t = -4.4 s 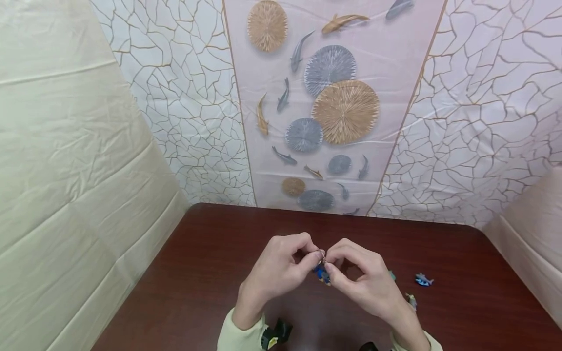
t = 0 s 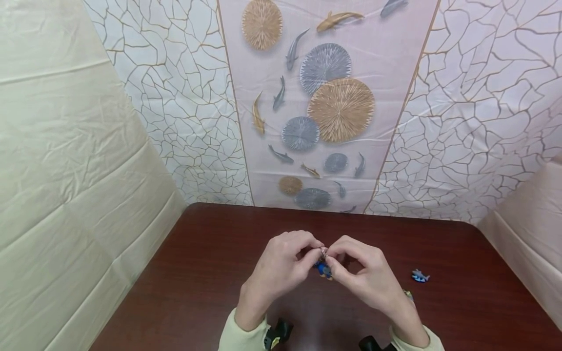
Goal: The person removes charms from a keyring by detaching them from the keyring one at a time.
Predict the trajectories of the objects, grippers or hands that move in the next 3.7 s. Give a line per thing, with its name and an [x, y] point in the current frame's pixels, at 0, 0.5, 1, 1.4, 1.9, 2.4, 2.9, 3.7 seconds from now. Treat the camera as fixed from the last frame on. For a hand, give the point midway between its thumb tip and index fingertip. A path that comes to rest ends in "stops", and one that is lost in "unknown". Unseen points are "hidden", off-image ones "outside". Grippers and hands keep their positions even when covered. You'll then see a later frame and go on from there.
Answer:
small metal keyring with key: [322, 253] [322, 254] [322, 254] [321, 254] [319, 254] [317, 250] [294, 250] [275, 263]
blue and gray cartoon figure charm: [325, 270] [325, 270] [327, 269] [326, 270] [325, 271] [335, 265] [355, 274] [366, 286]
left hand: [326, 249] [326, 249] [324, 252] [322, 251] [319, 250] [320, 245] [299, 252] [280, 257]
right hand: [332, 260] [332, 260] [332, 260] [331, 261] [329, 262] [340, 257] [361, 264] [372, 274]

